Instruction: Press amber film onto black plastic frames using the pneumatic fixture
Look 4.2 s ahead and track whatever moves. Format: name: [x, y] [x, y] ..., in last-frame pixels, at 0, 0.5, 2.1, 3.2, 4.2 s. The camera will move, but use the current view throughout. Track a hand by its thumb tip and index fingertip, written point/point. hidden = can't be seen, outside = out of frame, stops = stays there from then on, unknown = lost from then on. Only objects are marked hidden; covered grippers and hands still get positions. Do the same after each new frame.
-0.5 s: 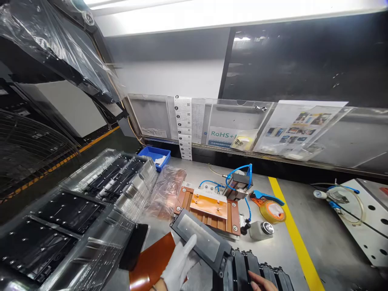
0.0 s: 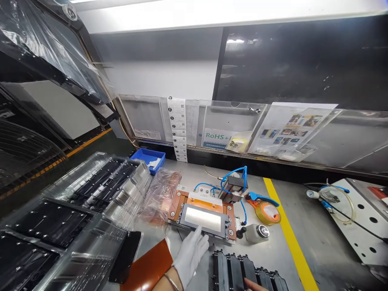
black plastic frame: [203, 220] [204, 208] [192, 271] [197, 256] [194, 254]
left hand: [201, 227]/[197, 228] [203, 222]/[206, 217] [164, 243]/[169, 232] outside/[208, 290] [194, 260]/[200, 262]

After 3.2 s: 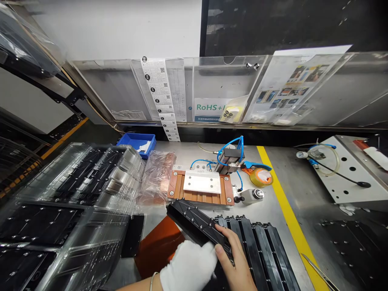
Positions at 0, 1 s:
left hand: [209, 256]/[212, 253] [197, 230]/[202, 230]

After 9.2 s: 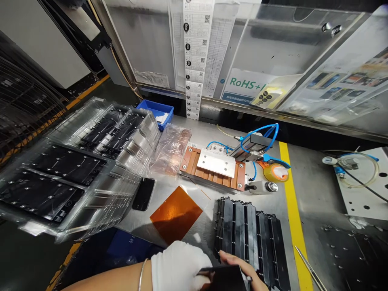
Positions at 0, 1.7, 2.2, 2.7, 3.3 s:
black plastic frame: [223, 280] [229, 282] [223, 283] [226, 283] [199, 263]
left hand: [211, 285]/[202, 281] [224, 288]/[212, 274] [203, 288]/[207, 279] [217, 282]/[230, 288] [189, 258]/[195, 255]

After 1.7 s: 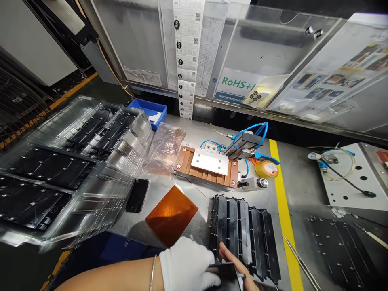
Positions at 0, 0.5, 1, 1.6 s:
black plastic frame: [223, 279] [217, 281] [220, 280] [194, 263]
left hand: [218, 285]/[207, 273] [198, 287]/[202, 278] [211, 280]/[224, 284] [184, 258]/[190, 255]

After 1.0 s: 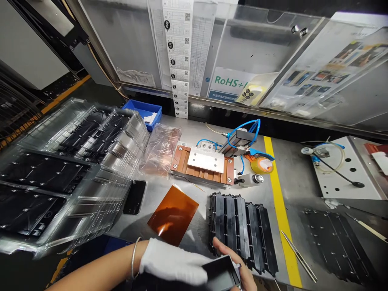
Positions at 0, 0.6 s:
black plastic frame: [217, 275] [192, 260]
left hand: [208, 275]/[221, 279] [182, 256]/[188, 253]

